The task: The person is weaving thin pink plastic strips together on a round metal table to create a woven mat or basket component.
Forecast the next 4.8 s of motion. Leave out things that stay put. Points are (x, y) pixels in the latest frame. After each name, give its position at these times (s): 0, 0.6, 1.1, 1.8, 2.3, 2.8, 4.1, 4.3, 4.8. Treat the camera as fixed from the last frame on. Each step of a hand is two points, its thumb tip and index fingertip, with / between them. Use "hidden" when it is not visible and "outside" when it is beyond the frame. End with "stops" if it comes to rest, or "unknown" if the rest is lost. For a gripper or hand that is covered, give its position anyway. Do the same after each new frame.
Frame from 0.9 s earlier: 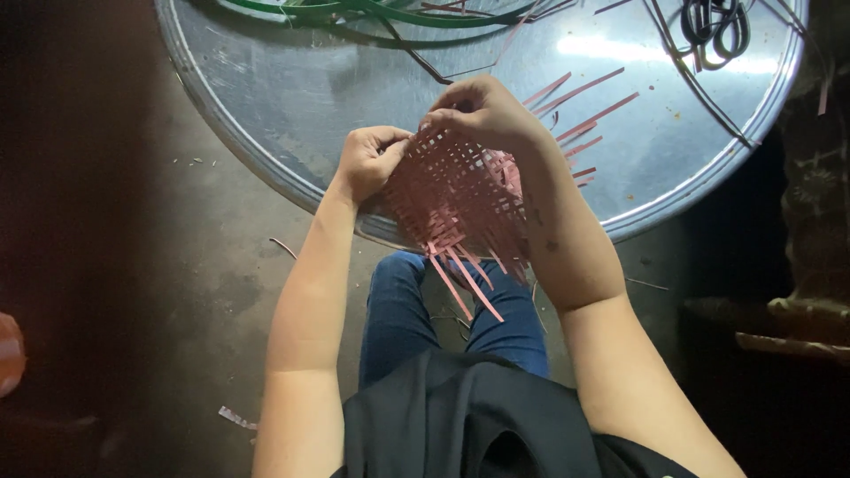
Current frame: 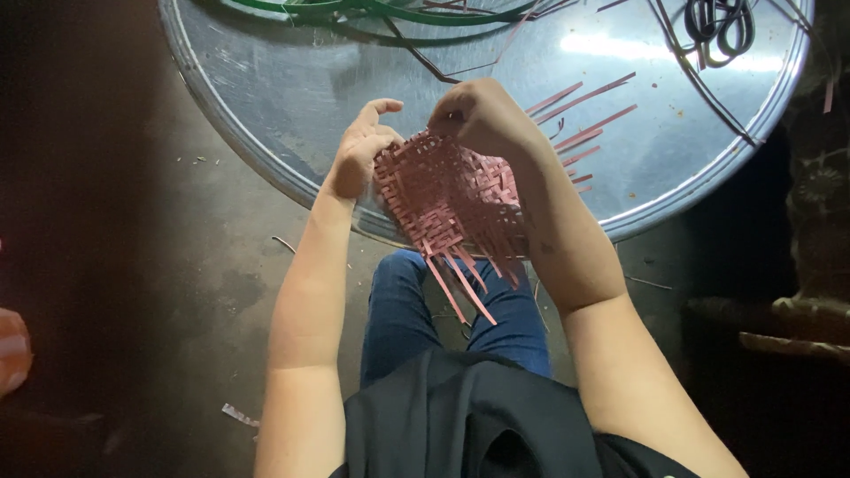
pink woven plastic strip basket piece: (452, 197) (444, 199) (450, 194) (458, 173) (452, 177) (447, 182) (453, 194) stops
left hand: (388, 141)/(408, 134) (387, 131)/(403, 109) (389, 135)/(407, 120) (400, 138)/(409, 130) (402, 135)/(401, 137) (381, 145)/(394, 109) (403, 138)/(410, 134) stops
right hand: (445, 127)/(430, 133) (405, 161)/(403, 157) (402, 136)/(403, 132) (378, 169)/(384, 166) (383, 165)/(383, 156) (397, 151)/(389, 142) (423, 129)/(446, 141) (429, 130)/(443, 139) (426, 135)/(436, 137)

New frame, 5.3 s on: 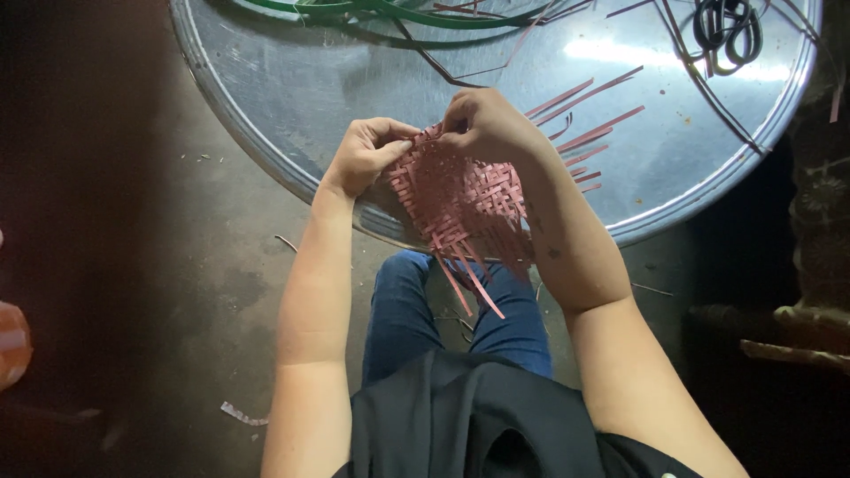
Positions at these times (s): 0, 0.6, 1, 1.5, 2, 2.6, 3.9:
pink woven plastic strip basket piece: (461, 198) (461, 199) (461, 198) (460, 199) (456, 196) (457, 196) (453, 182)
left hand: (410, 143)/(423, 137) (413, 145)/(425, 141) (412, 144)/(422, 139) (414, 149)/(421, 144) (404, 139)/(417, 138) (406, 141)/(417, 138) (391, 124)/(388, 119)
right hand: (444, 138)/(442, 140) (446, 142)/(450, 147) (443, 137)/(445, 141) (445, 141)/(445, 145) (432, 138)/(428, 136) (450, 137)/(436, 139) (405, 146)/(410, 140)

